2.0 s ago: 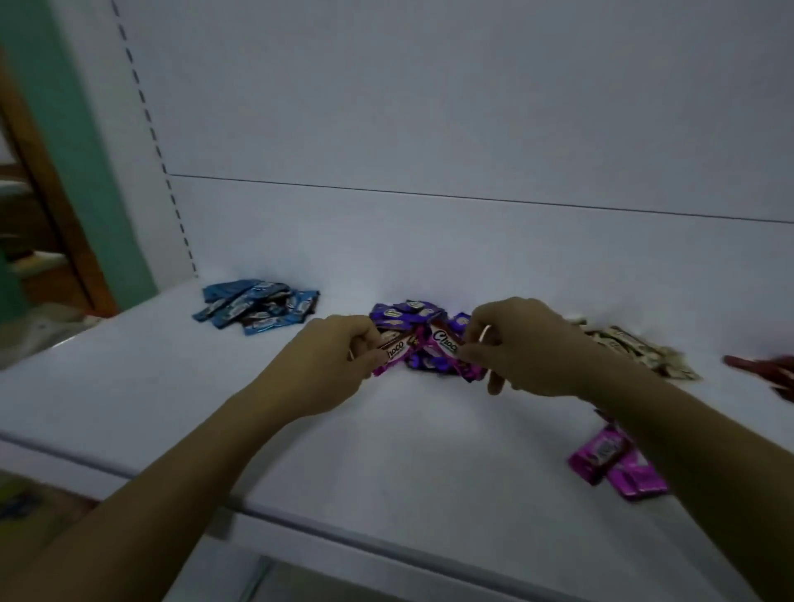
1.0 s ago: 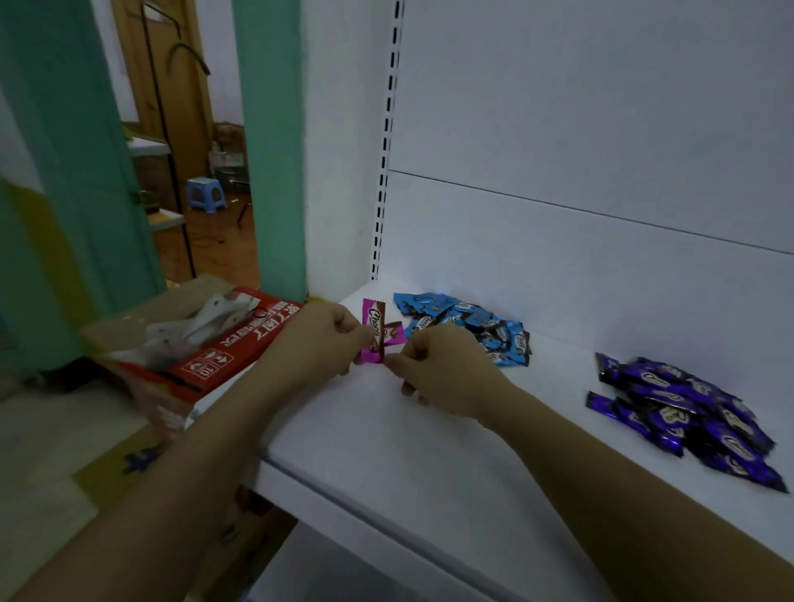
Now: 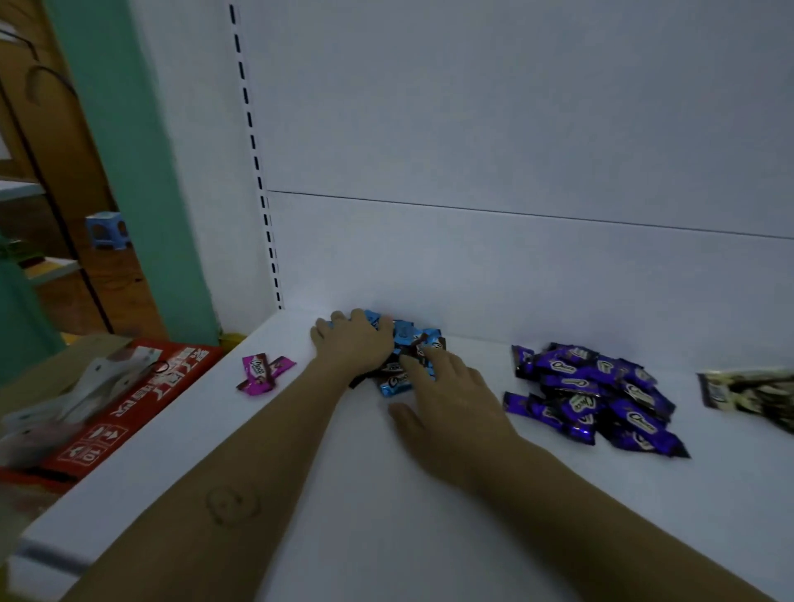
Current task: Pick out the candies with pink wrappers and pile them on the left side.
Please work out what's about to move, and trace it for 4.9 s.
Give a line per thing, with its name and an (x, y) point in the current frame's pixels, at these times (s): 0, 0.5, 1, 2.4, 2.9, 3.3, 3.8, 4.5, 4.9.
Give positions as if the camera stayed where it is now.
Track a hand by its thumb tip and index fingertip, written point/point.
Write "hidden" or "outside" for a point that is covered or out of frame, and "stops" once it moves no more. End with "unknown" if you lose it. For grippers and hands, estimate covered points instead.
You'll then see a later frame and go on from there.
pink candy: (275, 370) (275, 370) (295, 367) hidden hidden hidden hidden hidden hidden
pink candy: hidden hidden hidden hidden hidden outside outside (322, 357) (288, 332)
pink candy: hidden hidden hidden outside outside outside outside (374, 368) (324, 329)
pile of blue candies: (403, 351) (445, 356) (435, 358) stops
left hand: (385, 319)/(355, 321) (421, 320)/(396, 312) (271, 379)/(282, 364) outside outside outside outside (318, 353)/(303, 369) (275, 326)/(268, 335)
right hand: (388, 396)/(400, 345) (411, 415)/(434, 361) (338, 443)/(337, 393) outside outside outside outside (402, 364)/(402, 371) (323, 335)/(340, 334)

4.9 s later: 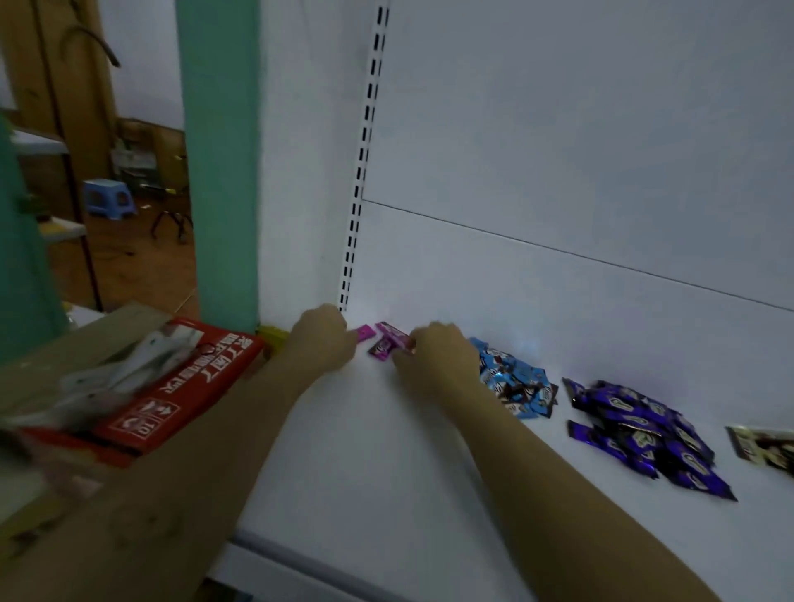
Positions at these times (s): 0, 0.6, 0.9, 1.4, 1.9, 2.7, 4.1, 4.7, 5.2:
pink candy: outside outside outside outside outside (611, 414) hidden hidden hidden
pink candy: hidden hidden hidden hidden outside (713, 420) hidden hidden hidden
left hand: (353, 326)/(342, 333) (368, 345)/(374, 338) (413, 339)/(413, 306) outside outside (610, 398)/(598, 402) (648, 427)/(639, 386) outside outside
right hand: (401, 341)/(410, 342) (387, 356)/(393, 358) (445, 330)/(446, 293) outside outside (677, 411)/(679, 419) (676, 433)/(665, 384) outside outside

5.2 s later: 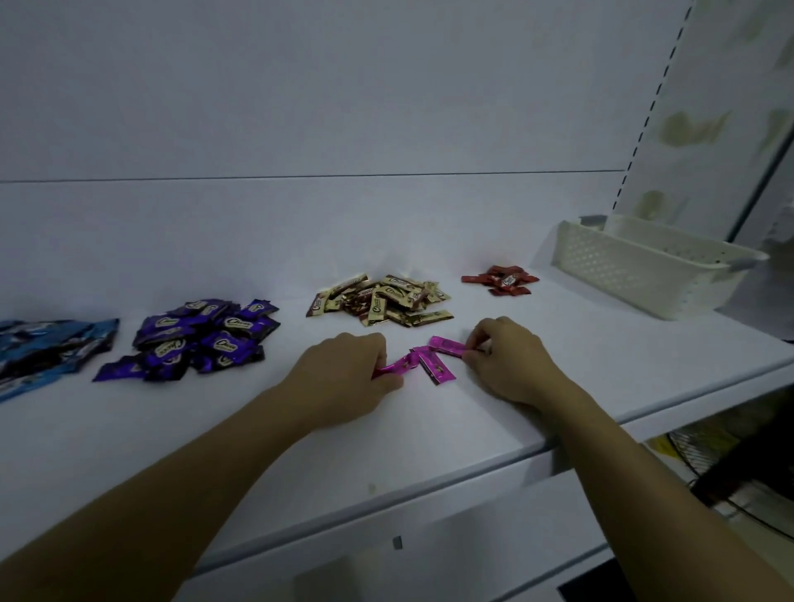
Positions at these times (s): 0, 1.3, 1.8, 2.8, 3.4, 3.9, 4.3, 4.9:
pink candy: (397, 365) outside hidden hidden hidden hidden hidden hidden
pink candy: (448, 346) outside hidden hidden hidden hidden hidden hidden
pink candy: (433, 364) hidden hidden (428, 368) (287, 334) outside outside hidden
left hand: (403, 371)/(378, 369) outside outside (418, 352)/(435, 346) (276, 333)/(288, 327) outside outside outside
right hand: (463, 348)/(464, 345) outside outside (449, 350)/(443, 323) (324, 345)/(316, 304) outside outside outside

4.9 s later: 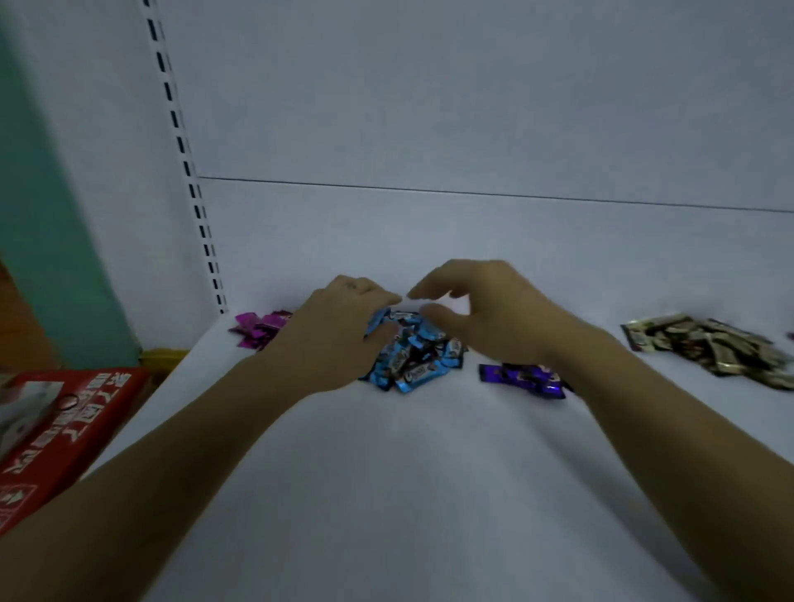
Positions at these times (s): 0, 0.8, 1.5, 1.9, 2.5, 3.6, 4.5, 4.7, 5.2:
pile of purple candies: (527, 377) (556, 355) (533, 355) stops
pile of gold candies: (712, 346) (712, 346) (714, 352) (698, 352) (735, 362) (740, 359) (733, 358) (741, 351) (757, 356)
left hand: (393, 319)/(397, 296) (581, 332)/(533, 312) (755, 330)/(680, 304) (752, 328)/(692, 322) (740, 337)/(679, 327) outside (763, 334)/(694, 324) (785, 331)/(727, 326) outside/(746, 307)
right hand: (420, 308)/(407, 298) (593, 346)/(578, 323) (792, 316)/(763, 327) (759, 328)/(729, 333) outside/(792, 306) outside outside/(746, 334) outside/(766, 336) outside

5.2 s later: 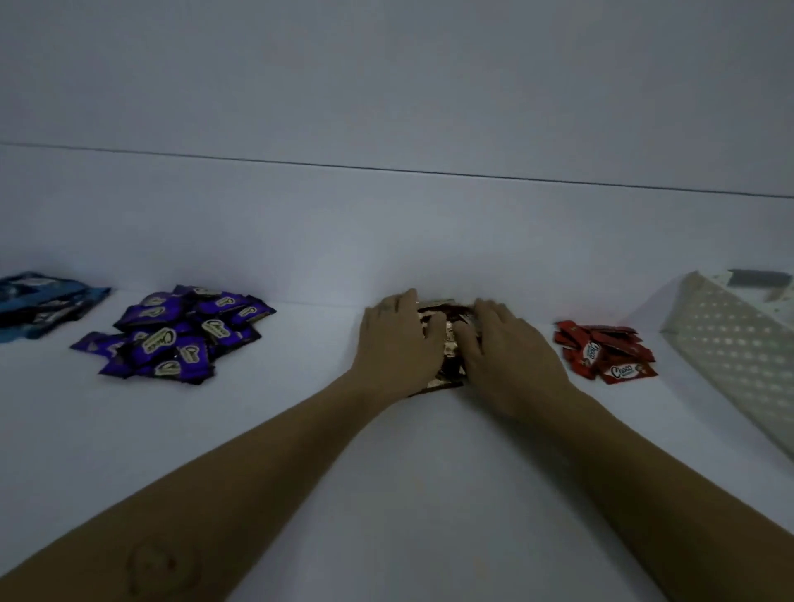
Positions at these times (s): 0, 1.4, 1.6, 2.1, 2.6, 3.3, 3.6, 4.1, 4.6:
pile of blue candies: (47, 304) (47, 304) (47, 304) (96, 319) (82, 321) (99, 329) (90, 331) (68, 329) outside
pile of purple candies: (180, 333) (297, 340) (278, 339) (310, 337) stops
pile of gold candies: (444, 344) (461, 336) stops
left hand: (437, 310)/(413, 286) (255, 293)/(256, 294) (214, 285)/(214, 263) outside/(5, 271) (17, 288)/(24, 292) (28, 282)/(24, 292) (39, 292)/(56, 292) (52, 296)/(64, 278) outside
right hand: (459, 324)/(473, 303) (269, 320)/(288, 315) (238, 281)/(267, 255) (6, 303)/(56, 279) (7, 306)/(48, 293) (64, 312)/(108, 294) (61, 319)/(99, 298) (50, 309)/(106, 293) outside/(26, 254)

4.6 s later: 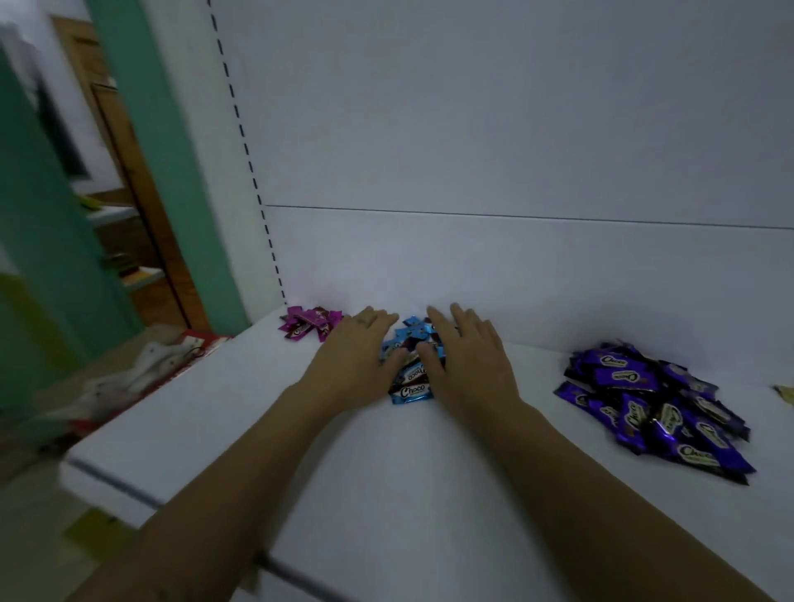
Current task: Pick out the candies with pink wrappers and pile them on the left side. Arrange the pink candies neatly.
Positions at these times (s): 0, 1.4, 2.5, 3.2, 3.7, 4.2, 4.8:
pink candy: hidden hidden (328, 341) (341, 338) (351, 301) (332, 296) (345, 291)
pink candy: hidden (318, 326) (319, 322) (313, 312) (314, 306) (308, 297) (306, 290)
left hand: (406, 343)/(395, 305) (310, 321)/(324, 313) (310, 327)/(313, 324) (303, 305)/(307, 315) (299, 300)/(307, 298) (297, 292)/(300, 292) (292, 288)/(294, 288)
right hand: (421, 339)/(433, 300) (305, 330)/(312, 324) (324, 346)/(327, 331) (334, 337)/(334, 336) (362, 292)/(363, 285) (343, 287)/(337, 286) (356, 299)/(353, 291)

